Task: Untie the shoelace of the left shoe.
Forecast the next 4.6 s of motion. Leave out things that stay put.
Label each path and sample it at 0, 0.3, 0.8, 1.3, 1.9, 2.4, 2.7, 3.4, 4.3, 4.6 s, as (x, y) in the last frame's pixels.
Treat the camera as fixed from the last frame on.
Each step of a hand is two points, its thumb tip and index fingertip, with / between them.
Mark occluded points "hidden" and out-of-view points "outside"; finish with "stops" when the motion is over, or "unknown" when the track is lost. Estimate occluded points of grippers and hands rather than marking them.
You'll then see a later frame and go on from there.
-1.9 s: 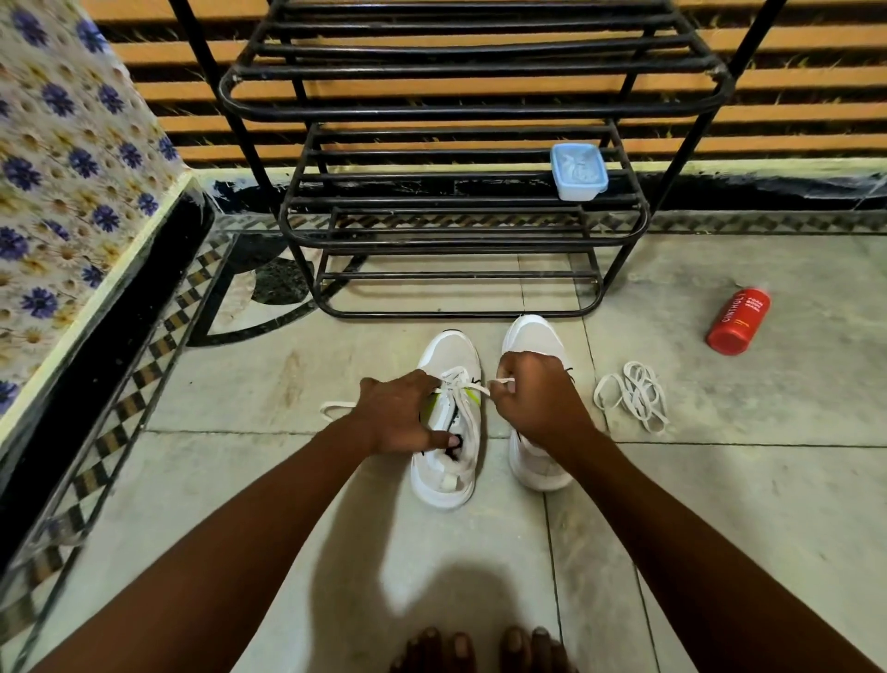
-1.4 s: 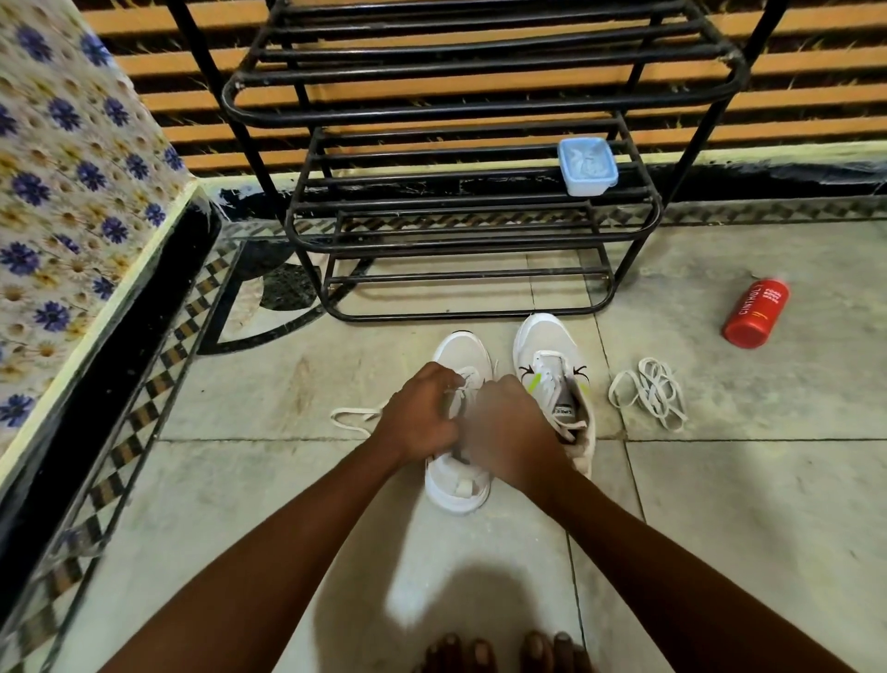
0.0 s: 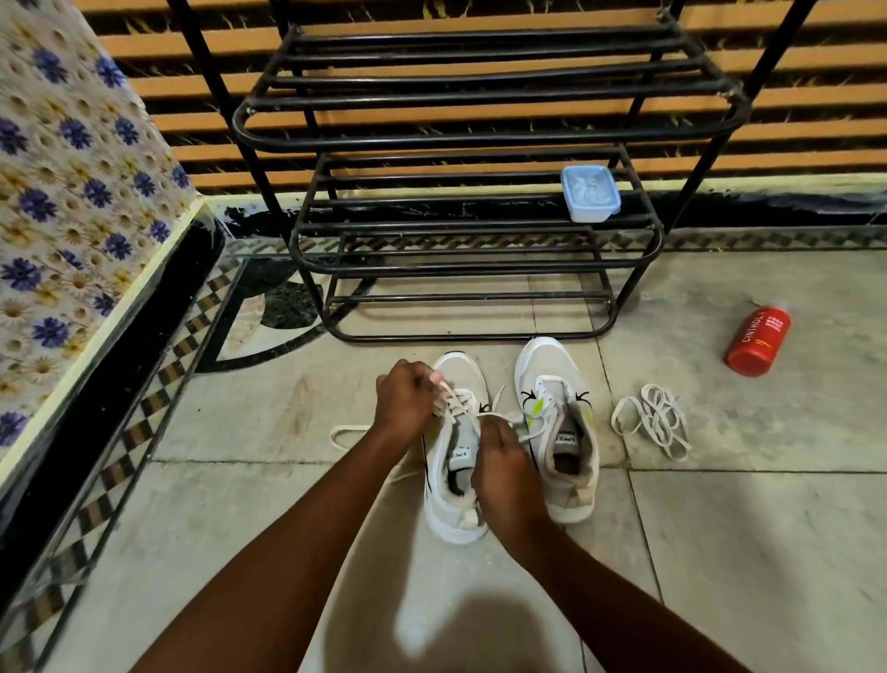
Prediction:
white shoelace: (455, 401) (461, 406) (451, 398) (460, 403) (460, 407) (445, 395) (422, 405) (459, 407) stops
left hand: (433, 375)/(444, 386) (460, 404)/(441, 405) (421, 339)/(430, 358) (429, 389)/(444, 386) (449, 413)/(464, 388) (416, 333)/(426, 348) (402, 345)/(414, 340) (460, 476)/(451, 398) (466, 480)/(450, 406) (468, 483)/(451, 409)
right hand: (489, 475)/(484, 427) (491, 476)/(489, 430) (485, 454)/(486, 422) (462, 441)/(469, 440) (486, 447)/(483, 438) (486, 481)/(488, 434) (491, 486)/(492, 451) (473, 427)/(465, 410) (472, 403)/(461, 405) (472, 404)/(479, 404)

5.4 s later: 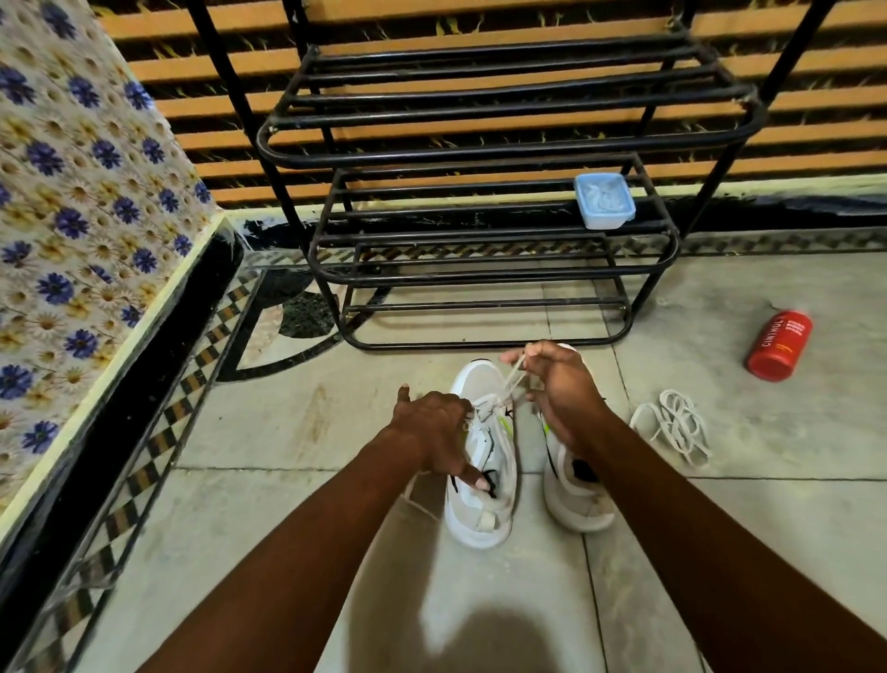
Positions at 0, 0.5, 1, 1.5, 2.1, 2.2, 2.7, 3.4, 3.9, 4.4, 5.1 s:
white shoelace: (504, 391) (484, 416) (493, 391) (489, 409) (511, 399) (507, 407) (515, 403) (511, 409) (515, 421) (498, 412) (499, 404)
left hand: (491, 485)/(469, 411) (489, 485)/(470, 411) (491, 486)/(469, 412) (490, 486)/(469, 414) (491, 486)/(469, 415) (490, 486)/(469, 411) (491, 486)/(471, 414) (492, 488)/(471, 415) (489, 472)/(469, 406) (485, 432)/(481, 412) (483, 404)/(482, 410)
right hand: (525, 355)/(518, 361) (511, 415)/(497, 405) (515, 358)/(509, 364) (533, 406)/(511, 409) (533, 343)/(534, 343) (541, 380)/(530, 373) (538, 370)/(563, 384) (553, 421)/(567, 414) (533, 421)/(529, 400) (530, 426)/(517, 419) (504, 458)/(499, 429)

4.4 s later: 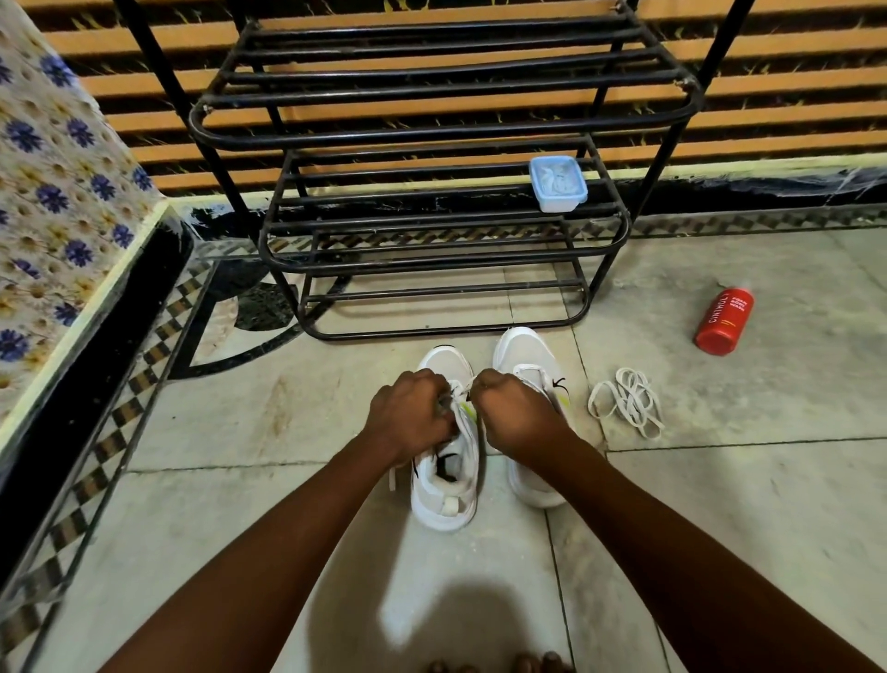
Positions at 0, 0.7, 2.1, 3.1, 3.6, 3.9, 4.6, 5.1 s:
white shoelace: (460, 395) (462, 387) (452, 396) (450, 396) (399, 391) (450, 398) (408, 378) (431, 392)
left hand: (448, 416)/(445, 396) (446, 389)/(445, 395) (447, 393)/(438, 394) (435, 390)/(445, 386) (376, 335)/(379, 338) (451, 401)/(441, 394) (364, 337)/(373, 342) (425, 385)/(430, 383)
right hand: (491, 408)/(480, 401) (467, 440)/(462, 412) (474, 465)/(470, 422) (472, 449)/(471, 426) (474, 449)/(470, 428) (472, 453)/(470, 435) (472, 458)/(469, 435) (469, 442)/(468, 424)

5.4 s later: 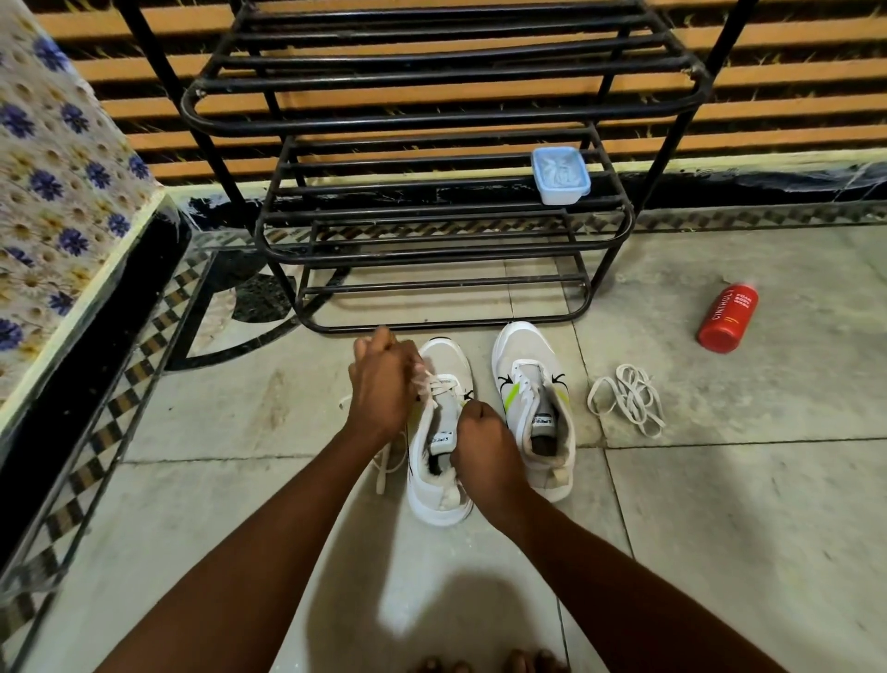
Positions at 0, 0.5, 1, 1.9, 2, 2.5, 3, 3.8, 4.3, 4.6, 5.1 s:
white shoelace: (420, 386) (388, 419) (432, 388) (439, 391) (440, 392) (443, 394) (447, 389) (452, 389) (466, 358) (456, 389) (469, 369)
left hand: (404, 375)/(418, 375) (370, 393)/(372, 394) (448, 446)/(432, 369) (460, 457)/(438, 394) (459, 461)/(440, 388) (462, 463)/(440, 392) (463, 464)/(436, 388) (464, 465)/(436, 389) (464, 466)/(436, 400) (463, 464)/(437, 395) (464, 466)/(435, 393)
right hand: (470, 461)/(470, 436) (469, 445)/(468, 415) (448, 406)/(445, 392) (464, 403)/(447, 403) (470, 405)/(450, 406) (477, 413)/(459, 410) (468, 381)/(460, 387) (482, 391)/(471, 387) (486, 315)/(487, 324) (478, 385)/(472, 379) (503, 307)/(492, 311)

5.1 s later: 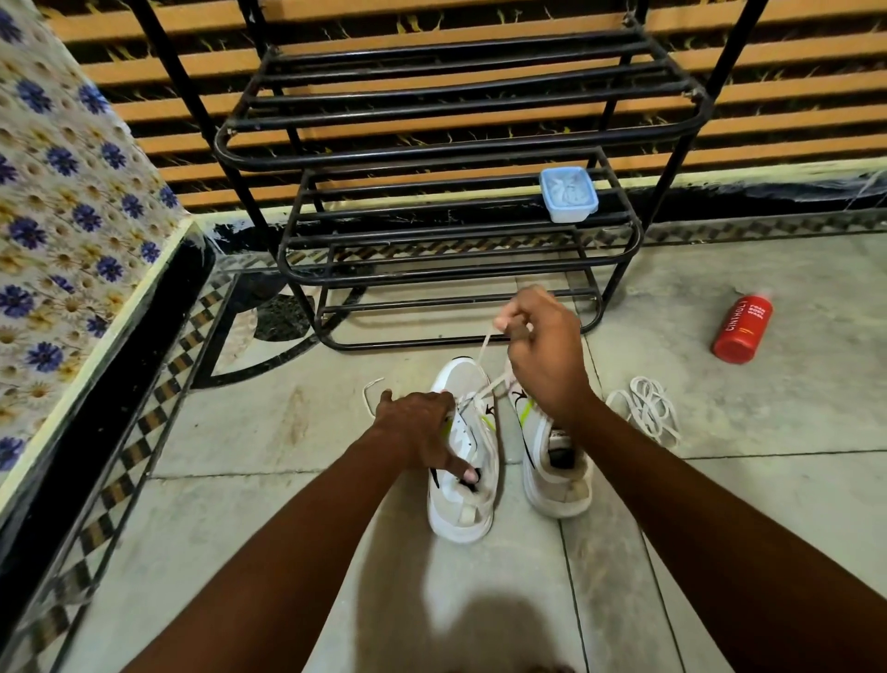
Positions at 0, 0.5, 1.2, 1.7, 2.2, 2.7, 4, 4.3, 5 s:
white shoelace: (484, 383) (474, 405) (483, 396) (476, 402) (469, 403) (482, 394) (448, 399) (440, 395) (428, 391)
left hand: (481, 479)/(450, 408) (481, 479)/(453, 408) (480, 477)/(450, 406) (481, 479)/(452, 411) (478, 476)/(450, 402) (473, 464)/(448, 397) (432, 384)/(434, 407) (424, 375)/(417, 400) (429, 332)/(434, 343)
right hand: (516, 323)/(505, 327) (509, 404)/(495, 394) (506, 320)/(505, 333) (490, 395)/(506, 395) (496, 411)/(511, 412) (496, 343)/(525, 349) (464, 432)/(465, 430) stops

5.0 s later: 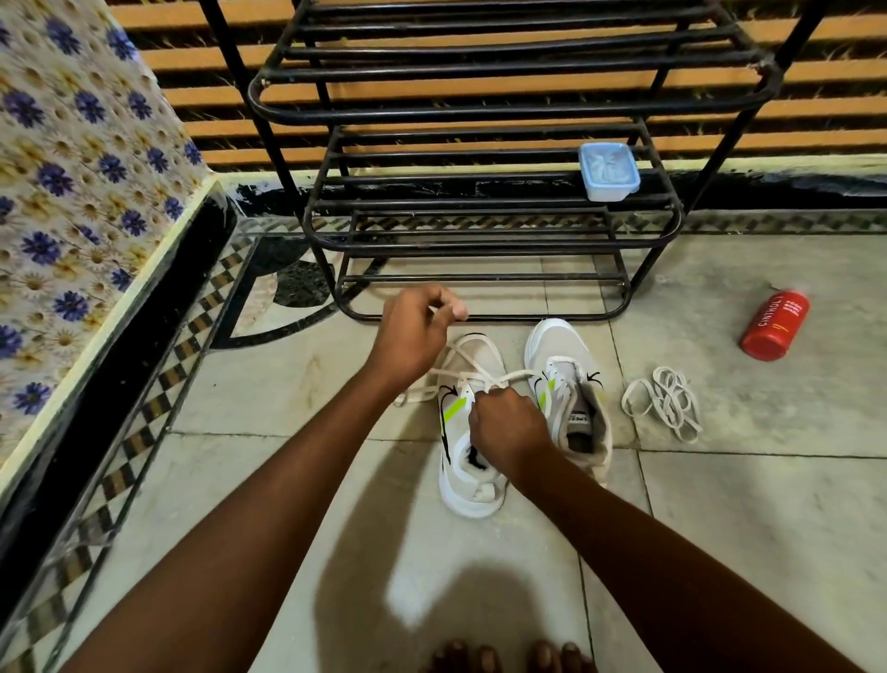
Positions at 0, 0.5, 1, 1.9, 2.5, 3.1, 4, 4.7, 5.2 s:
white shoelace: (450, 365) (464, 372) (434, 360) (407, 295) (459, 378) (437, 363) (428, 387) (445, 370) (453, 370)
left hand: (455, 305)/(460, 317) (442, 380)/(448, 380) (420, 280)/(427, 296) (361, 246)/(377, 256) (456, 399)/(456, 381) (417, 373)/(425, 368) (396, 356)/(407, 358) (458, 378)/(455, 384) (453, 375)/(447, 390)
right hand: (481, 409)/(482, 415) (464, 406)/(484, 409) (465, 405)/(485, 408) (465, 405)/(484, 411) (467, 406)/(484, 407) (469, 403)/(486, 408) (466, 408)/(486, 394) stops

